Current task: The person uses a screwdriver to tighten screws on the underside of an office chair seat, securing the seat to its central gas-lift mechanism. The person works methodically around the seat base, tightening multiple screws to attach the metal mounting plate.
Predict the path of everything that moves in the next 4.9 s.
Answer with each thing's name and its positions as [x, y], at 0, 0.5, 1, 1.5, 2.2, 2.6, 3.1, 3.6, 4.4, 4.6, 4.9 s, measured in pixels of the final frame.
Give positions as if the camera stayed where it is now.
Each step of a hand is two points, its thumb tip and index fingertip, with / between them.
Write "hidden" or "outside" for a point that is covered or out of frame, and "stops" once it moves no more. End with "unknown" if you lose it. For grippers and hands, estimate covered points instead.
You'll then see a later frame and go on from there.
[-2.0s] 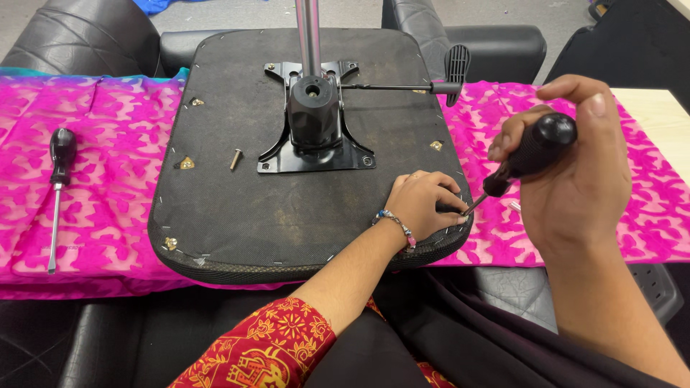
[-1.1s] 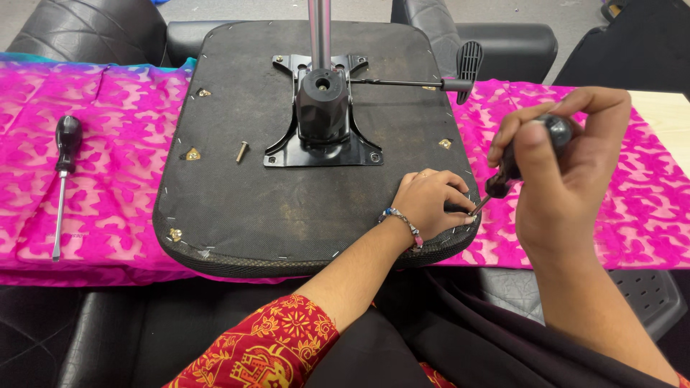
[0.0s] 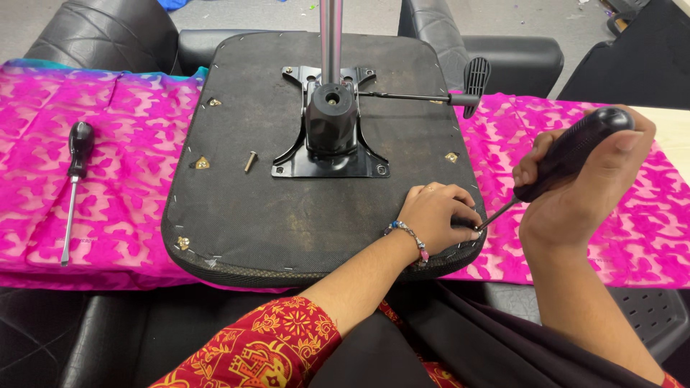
black-handled screwdriver: [541, 181] [519, 180] [541, 189] [537, 174] [536, 185] [552, 186] [539, 181] [546, 185] [544, 191] [538, 185] [538, 185]
left hand: [476, 236]/[477, 228] [471, 240]/[480, 224] [474, 238]/[472, 228] [485, 243]/[472, 227] [477, 240]/[479, 233] [478, 240]/[480, 232] [487, 246]/[475, 231] [484, 245]/[476, 230] stops
right hand: [618, 144]/[587, 135] [502, 147]/[532, 149] [502, 175]/[506, 179] [506, 183]/[493, 184] [502, 203]/[527, 176] [527, 181]/[521, 193] [531, 194]/[532, 176] [521, 184]/[535, 155] [522, 189]/[538, 175] [539, 180]/[534, 169] [525, 175]/[531, 166]

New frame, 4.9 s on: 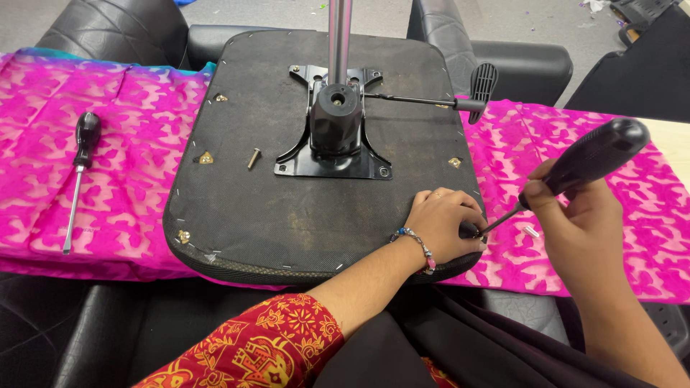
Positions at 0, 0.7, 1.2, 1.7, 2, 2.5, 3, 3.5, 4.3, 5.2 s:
black-handled screwdriver: [541, 192] [542, 196] [534, 192] [549, 192] [573, 189] [514, 205] [469, 207] [438, 196] stops
left hand: [483, 249]/[481, 235] [483, 250]/[480, 236] [486, 251]/[480, 237] [486, 248]/[480, 237] [489, 248]/[478, 241] [482, 246]/[485, 230] [469, 217]/[469, 201] [431, 202]/[433, 183] stops
right hand: [528, 182]/[535, 173] [533, 179]/[524, 183] [565, 187]/[522, 184] [597, 186]/[536, 198] [614, 179]/[558, 185] [507, 210]/[515, 194] [476, 215]/[479, 191] [471, 206]/[484, 203] [464, 245]/[470, 230] [466, 237]/[470, 232]

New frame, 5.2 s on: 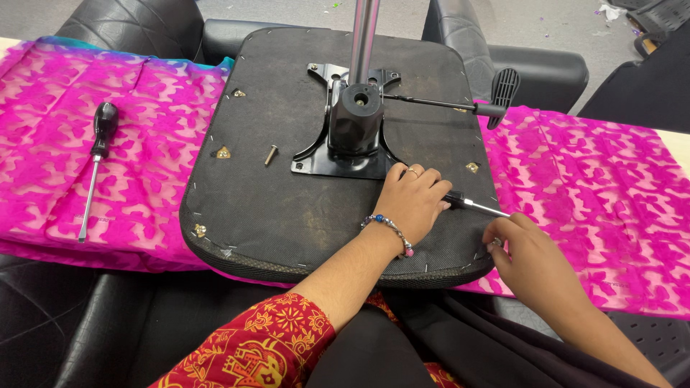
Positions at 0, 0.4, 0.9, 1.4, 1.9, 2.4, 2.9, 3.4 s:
right hand: [483, 243]/[487, 238] [486, 244]/[491, 238] [486, 243]/[497, 242] [489, 245]/[505, 249] [485, 247]/[496, 235] [492, 252]/[490, 243] [492, 247]/[494, 240] [484, 239]/[503, 246]

